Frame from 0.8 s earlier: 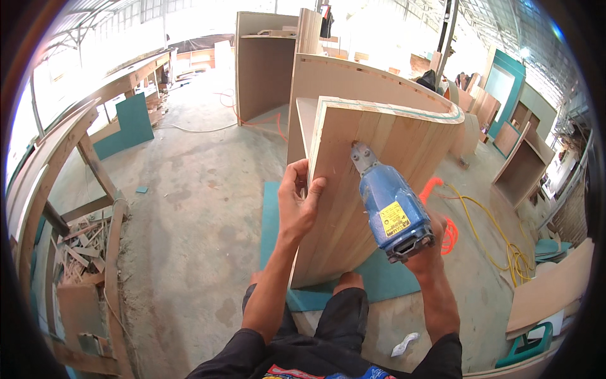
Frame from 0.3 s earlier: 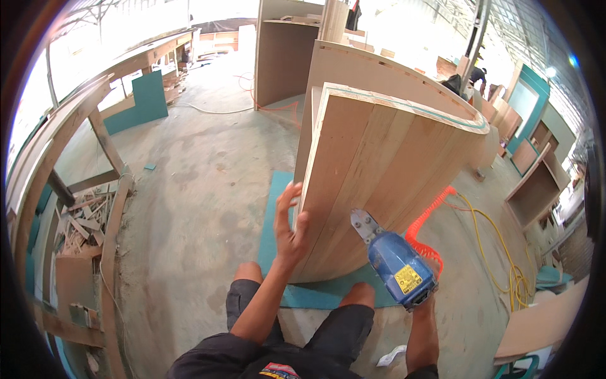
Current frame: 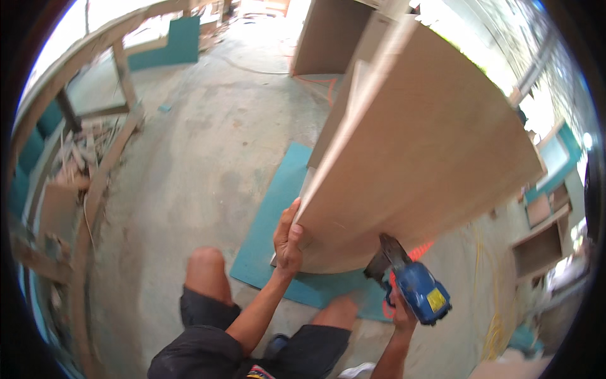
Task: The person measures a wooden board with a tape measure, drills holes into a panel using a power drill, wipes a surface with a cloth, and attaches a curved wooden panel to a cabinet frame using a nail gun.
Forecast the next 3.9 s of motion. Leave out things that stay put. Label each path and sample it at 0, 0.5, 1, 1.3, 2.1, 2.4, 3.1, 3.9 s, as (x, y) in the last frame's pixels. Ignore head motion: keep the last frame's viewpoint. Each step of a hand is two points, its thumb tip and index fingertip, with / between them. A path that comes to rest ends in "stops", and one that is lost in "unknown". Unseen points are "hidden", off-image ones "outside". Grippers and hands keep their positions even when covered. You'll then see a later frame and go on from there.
blue pneumatic nail gun: (413, 283) (418, 292) (470, 256) (457, 239) (396, 258) (387, 261) (356, 273) (339, 289)
left hand: (301, 227)/(293, 200) (326, 240)/(325, 218) (330, 230)/(329, 206) (332, 230)/(328, 206) (331, 227)/(328, 206) (329, 226)/(328, 204) (309, 242)/(306, 230) (316, 238)/(308, 223)
right hand: (391, 293)/(400, 284) (399, 304)/(407, 287) (446, 270)/(447, 258) (437, 265)/(459, 244) (388, 271)/(402, 242) (381, 271)/(393, 243) (356, 278)/(362, 256) (342, 296)/(343, 277)

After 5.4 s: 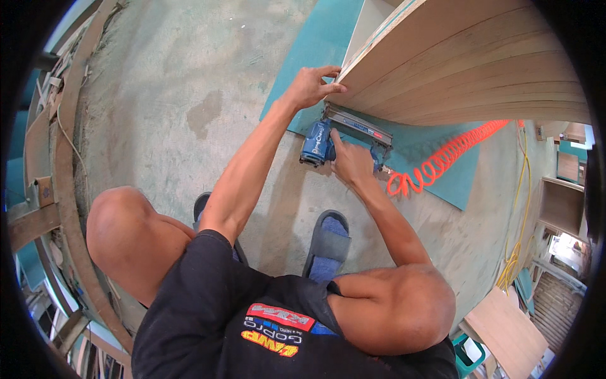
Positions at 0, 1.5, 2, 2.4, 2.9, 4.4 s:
blue pneumatic nail gun: (333, 140) (337, 139) (338, 140) (343, 148) (344, 132) (359, 122)
left hand: (350, 90)/(344, 71) (345, 94)/(337, 73) (338, 90)/(333, 72) (328, 80)/(327, 67) (400, 47)/(388, 33) (307, 60)/(320, 67)
right hand: (335, 163)/(334, 132) (332, 162)/(339, 135) (335, 162)/(340, 135) (345, 170)/(345, 139) (348, 160)/(349, 126) (359, 152)/(368, 112)

